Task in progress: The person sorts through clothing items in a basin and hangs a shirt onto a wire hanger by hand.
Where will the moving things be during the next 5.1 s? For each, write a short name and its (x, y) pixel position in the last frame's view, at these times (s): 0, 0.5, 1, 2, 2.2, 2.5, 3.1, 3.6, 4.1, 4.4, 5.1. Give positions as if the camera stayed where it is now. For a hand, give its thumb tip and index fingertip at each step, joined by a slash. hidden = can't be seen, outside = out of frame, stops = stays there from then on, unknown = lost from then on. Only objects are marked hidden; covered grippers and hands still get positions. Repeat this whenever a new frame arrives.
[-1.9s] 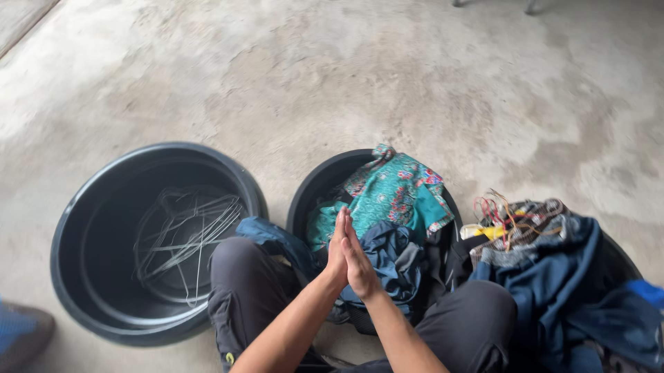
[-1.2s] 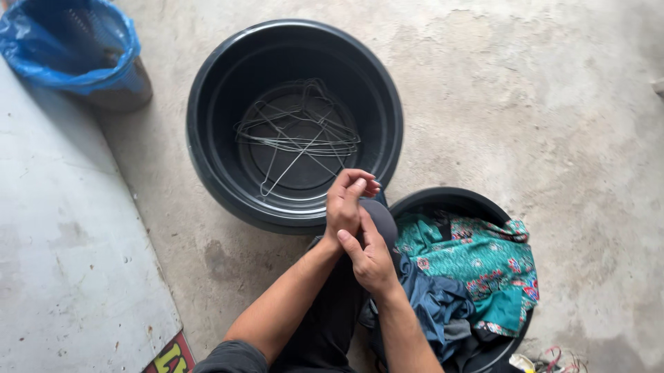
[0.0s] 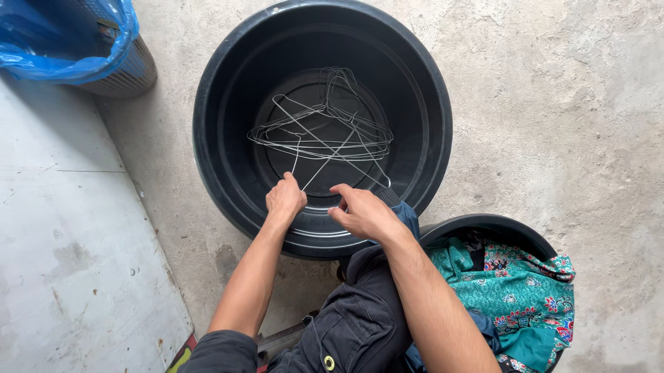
thin wire hanger: (324, 153) (339, 169) (351, 163) (384, 179) (436, 220) (576, 312) outside outside outside outside outside
dark blue garment: (477, 332) (477, 332) (477, 332) (477, 332) (477, 332) (477, 332) (477, 332) (477, 332) (477, 332) (465, 323) (558, 311)
left hand: (300, 193)/(287, 182) (285, 213)/(267, 208) (284, 196)/(283, 180) (299, 190)/(288, 181) (340, 203)/(337, 189) (480, 267)/(503, 258) (479, 303)/(484, 295) (475, 305)/(477, 294) (452, 285)/(475, 257) (417, 322)/(444, 312) (537, 243)/(535, 233)
right hand: (330, 211)/(334, 190) (345, 209)/(346, 178) (349, 182)/(352, 187) (361, 193)/(370, 187) (411, 220)/(416, 213) (537, 305)/(540, 306) outside (510, 368)/(570, 367) (525, 368)/outside (520, 367)/(554, 372) (533, 370)/outside

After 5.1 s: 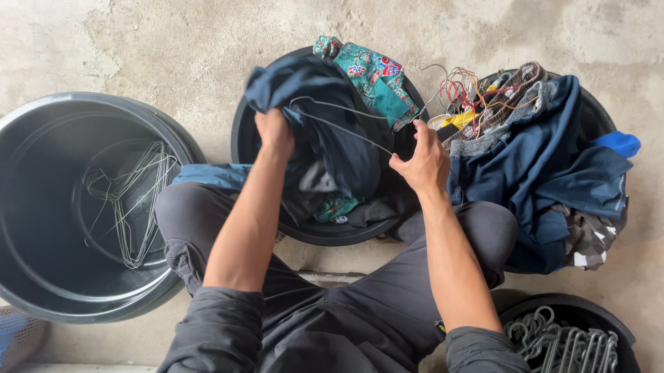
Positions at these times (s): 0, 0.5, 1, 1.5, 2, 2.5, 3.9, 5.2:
thin wire hanger: (397, 138) (391, 139) (392, 139) (394, 139) (407, 137) (407, 142) (401, 149) (381, 157)
black shirt: (379, 205) (379, 205) (379, 205) (370, 194) (324, 165) (315, 178) (325, 190) (351, 203)
dark blue garment: (316, 119) (306, 122) (297, 117) stops
teal floral patterned garment: (373, 78) (373, 78) (373, 78) (373, 78) (373, 78) (373, 78) (382, 78) (385, 93)
left hand: (278, 95)/(278, 89) (300, 163)/(285, 163) (307, 174)/(279, 164) (342, 186)/(341, 183) (259, 146)/(265, 143) (364, 178)/(358, 142) (365, 161)/(355, 135) (375, 165)/(347, 150)
right hand: (395, 154)/(417, 122) (390, 158)/(411, 123) (389, 159)/(408, 121) (389, 161)/(412, 121) (396, 159)/(426, 120) (393, 162)/(425, 122) (390, 172)/(421, 133) (379, 185)/(403, 143)

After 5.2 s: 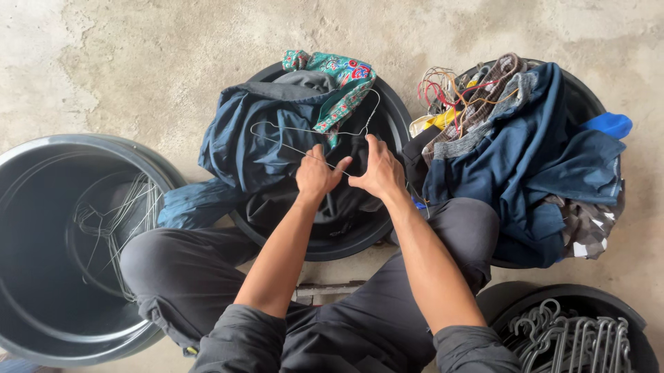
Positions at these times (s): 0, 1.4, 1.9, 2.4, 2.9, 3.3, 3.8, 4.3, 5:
thin wire hanger: (351, 152) (367, 141) (360, 145) (358, 150) (353, 159) (357, 161) (330, 184) (338, 173) (329, 202)
black shirt: (322, 202) (328, 189) (317, 176) (317, 170) (291, 171) (284, 163) (287, 168) (298, 171) (279, 177)
teal floral patterned garment: (344, 88) (339, 91) (332, 72) stops
left hand: (348, 160)/(319, 149) (311, 171)/(312, 172) (269, 157)/(264, 155) (309, 178)/(297, 147) (250, 148)/(261, 139) (234, 145)/(242, 139) (244, 141)/(253, 141) (294, 164)/(288, 145) (281, 223)/(283, 204)
right hand: (352, 180)/(370, 135) (357, 168)/(385, 123) (354, 171)/(379, 127) (354, 177)/(376, 131) (360, 181)/(362, 133) (364, 180)/(368, 139) (353, 175)/(328, 162) (341, 178)/(342, 159) (326, 190)/(316, 162)

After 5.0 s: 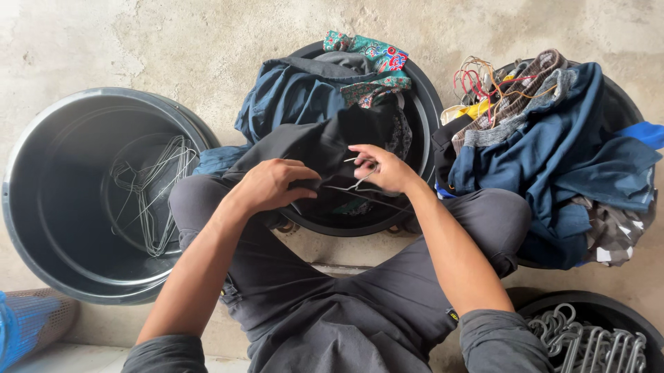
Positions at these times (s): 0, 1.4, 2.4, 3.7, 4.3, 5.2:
thin wire hanger: (358, 190) (324, 153) (357, 155) (358, 131) (351, 147) (290, 102)
black shirt: (316, 155) (324, 164) (341, 178) (344, 171) (359, 179) (347, 115)
left hand: (315, 196)/(318, 179) (250, 162)/(252, 143) (315, 161)/(315, 147) (389, 167)/(366, 114) (373, 157)/(360, 149) (315, 85)/(321, 95)
right hand: (357, 178)/(351, 149) (415, 162)/(410, 148) (376, 187)/(387, 153) (387, 142)/(392, 126) (368, 145)/(374, 136) (323, 136)/(343, 111)

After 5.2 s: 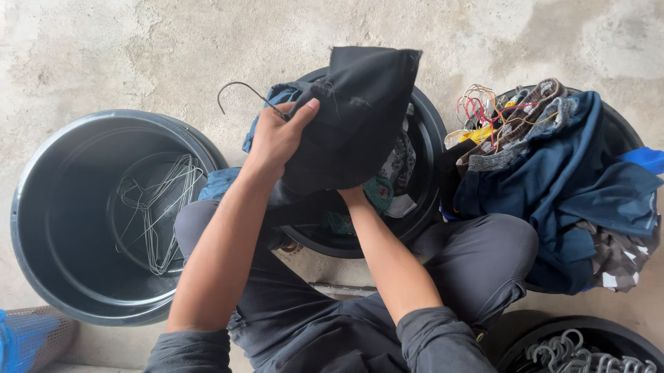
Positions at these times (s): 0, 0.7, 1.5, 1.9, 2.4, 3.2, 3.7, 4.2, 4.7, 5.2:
thin wire hanger: (290, 120) (276, 110) (268, 111) (236, 106) (238, 108) (245, 110) (242, 103) (239, 100) (247, 118) (248, 124)
black shirt: (348, 130) (326, 133) (326, 138) (305, 134) (305, 133) (307, 131) (320, 132) (329, 134) (305, 136) (311, 141)
left hand: (315, 103)/(321, 113) (291, 88)/(296, 93) (284, 89)/(291, 92) (253, 81)/(248, 92) (254, 81)/(249, 90) (256, 84)/(256, 92) (259, 77)/(259, 86) (256, 71)/(256, 81) (255, 94)/(253, 103) (259, 102)/(257, 115)
right hand: (325, 150)/(345, 125) (372, 170)/(375, 151) (392, 176)/(389, 151) (349, 203)/(361, 178) (312, 217)/(323, 201) (360, 172)/(366, 150) (397, 167)/(399, 155) (415, 157)/(420, 140) (357, 201)/(384, 148) (379, 152)/(384, 150)

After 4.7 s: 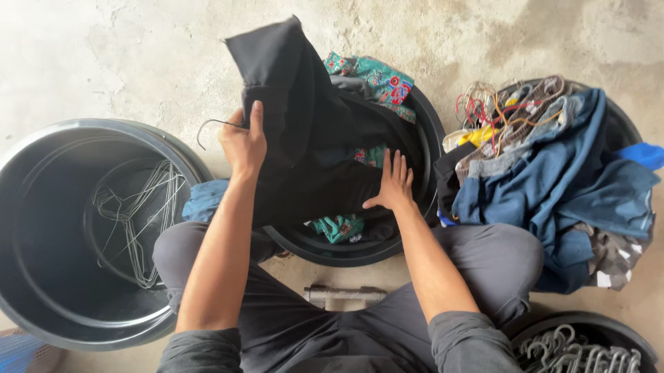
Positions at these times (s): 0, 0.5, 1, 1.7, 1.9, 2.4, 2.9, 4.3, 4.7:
thin wire hanger: (251, 130) (252, 135) (251, 127) (338, 148) (414, 159) outside (528, 139) (538, 132) (538, 132)
black shirt: (311, 145) (316, 147) (317, 142) (387, 158) (455, 176) outside (615, 231) (574, 217) (566, 214)
left hand: (259, 104)/(257, 112) (263, 112)/(261, 125) (265, 105)/(263, 115) (357, 130)/(356, 139) (437, 140)/(436, 144) outside (549, 126)/(533, 132) (516, 249)/(554, 215) (509, 240)/(551, 210)
right hand: (364, 205)/(391, 151) (385, 154)/(391, 152) (377, 158)/(383, 152) (441, 145)/(440, 132) (495, 154)/(497, 138) outside outside (618, 245)/(654, 248) (590, 242)/(602, 236)

